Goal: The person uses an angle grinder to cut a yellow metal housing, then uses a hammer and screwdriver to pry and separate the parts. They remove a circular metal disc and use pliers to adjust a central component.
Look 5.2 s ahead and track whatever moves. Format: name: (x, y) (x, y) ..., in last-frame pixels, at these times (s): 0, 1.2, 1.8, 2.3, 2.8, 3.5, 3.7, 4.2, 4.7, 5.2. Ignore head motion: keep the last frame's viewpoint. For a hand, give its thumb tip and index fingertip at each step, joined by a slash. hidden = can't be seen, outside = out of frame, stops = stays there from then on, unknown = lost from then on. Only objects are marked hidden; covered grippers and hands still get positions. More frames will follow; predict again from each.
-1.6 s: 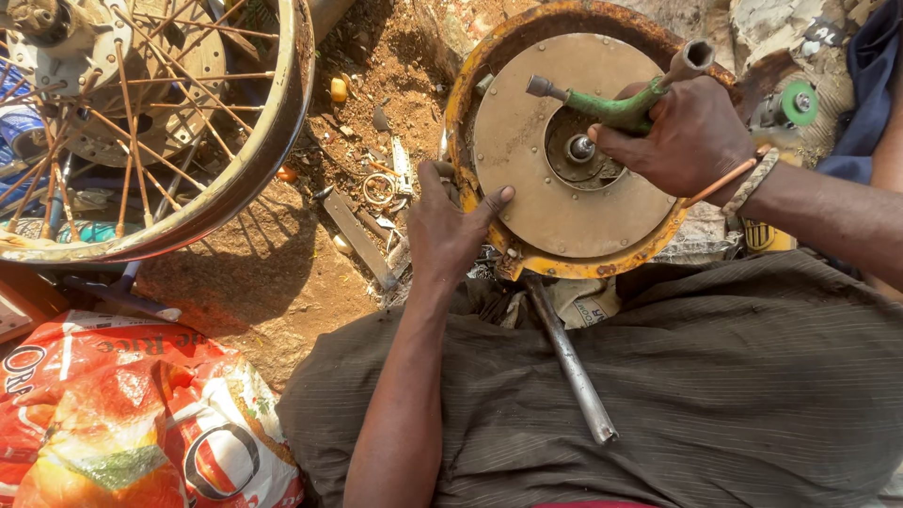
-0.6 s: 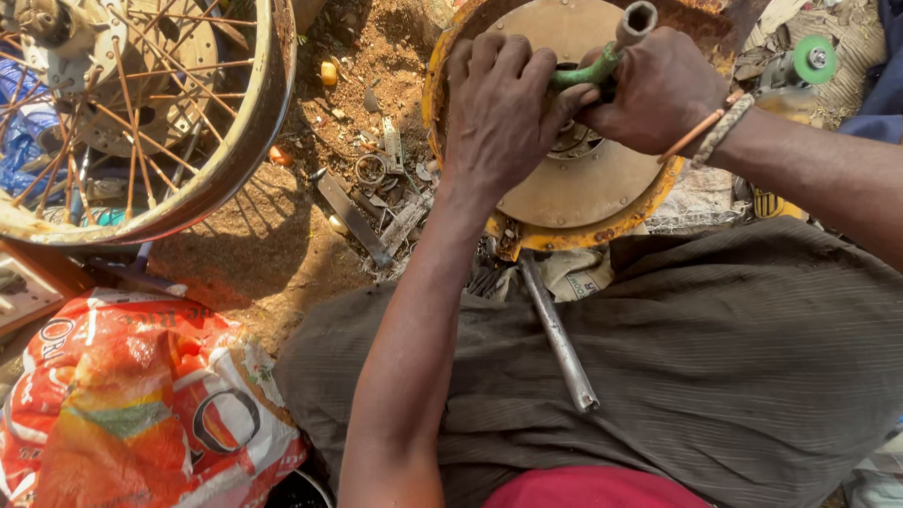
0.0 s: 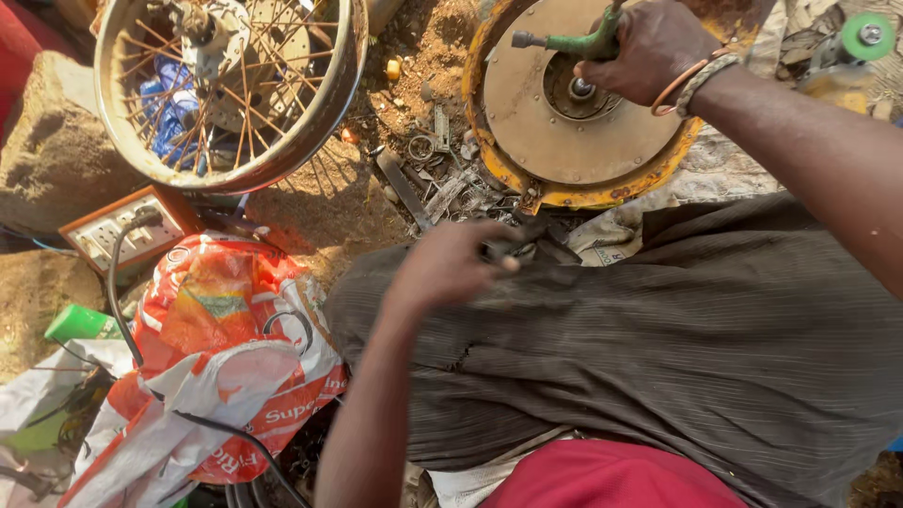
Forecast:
green cross socket wrench: (593, 45) (575, 42) (571, 37) (565, 34) (566, 51) (598, 44) (593, 41) (603, 53) (578, 36) (578, 36)
hammer with steel pipe handle: (494, 254) (431, 184) stops
left hand: (510, 268)/(509, 240) (558, 213)/(541, 230) (528, 282)/(510, 256) (469, 205)/(459, 195) (572, 56)/outside (609, 85)/(551, 72) (607, 77)/(546, 97) (604, 88)/(559, 117) (557, 201)/(528, 165) (621, 328)/(612, 315)
right hand: (579, 71)/(604, 61) (556, 69)/(585, 62) (574, 53)/(590, 18) (573, 54)/(590, 26) (565, 79)/(576, 73) (576, 118)/(636, 110) (584, 101)/(622, 64) (600, 106)/(625, 58) (682, 142)/(714, 79) (696, 480)/(688, 449)

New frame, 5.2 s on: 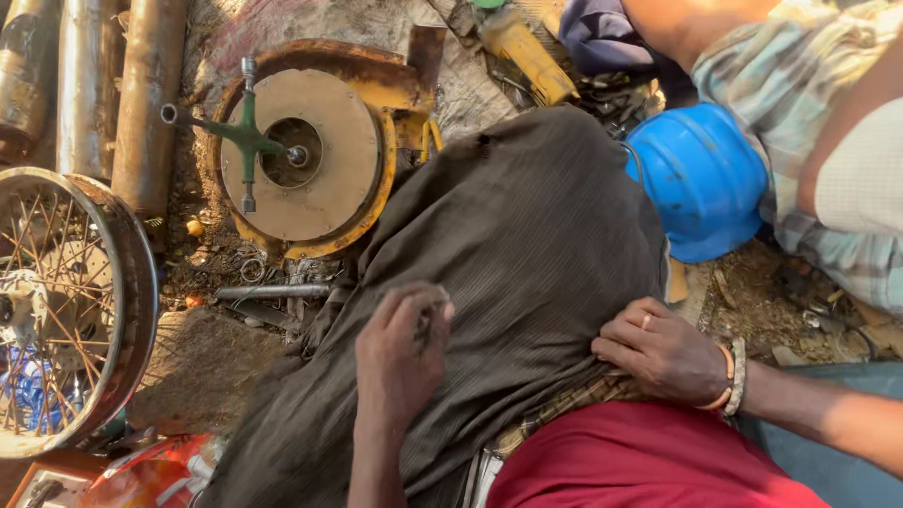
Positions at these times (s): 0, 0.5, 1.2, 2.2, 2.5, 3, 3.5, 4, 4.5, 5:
left hand: (447, 304)/(437, 300) (433, 258)/(455, 266) (467, 269)/(447, 243) (487, 228)/(478, 229) (487, 228)/(479, 231) (497, 218)/(491, 224) (493, 211)/(485, 212) (469, 240)/(460, 236) (459, 248)/(452, 246) (467, 237)/(462, 235)
right hand: (625, 369)/(600, 350) (610, 205)/(589, 188) (475, 193)/(445, 174) (478, 163)/(475, 158) (469, 165)/(476, 163) (514, 207)/(518, 204) (434, 324)/(390, 325) (634, 95)/(639, 91) (599, 169)/(616, 153) (647, 120)/(648, 83)

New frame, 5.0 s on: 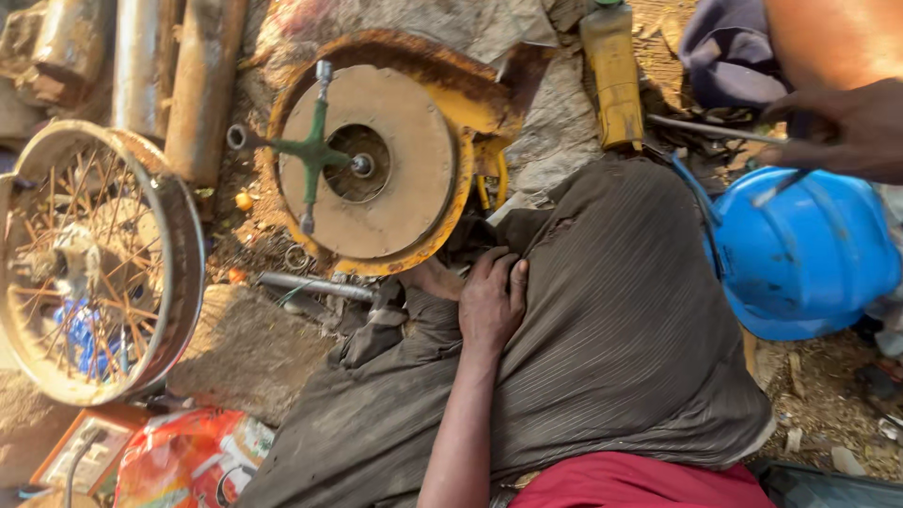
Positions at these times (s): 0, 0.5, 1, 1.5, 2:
green cross socket wrench: (313, 151) (313, 151) (295, 167) (306, 158) (320, 161)
long steel T-handle wrench: (727, 133) (652, 118) (565, 101) (535, 111) (503, 122)
left hand: (522, 262)/(516, 255) (381, 185)/(357, 181) (277, 151)/(256, 165) (303, 155)/(265, 161) (326, 158)/(290, 160)
right hand: (754, 161)/(767, 112) (804, 33)/(782, 42) (668, 55)/(655, 81) (606, 68)/(595, 85) (548, 82)/(559, 82)

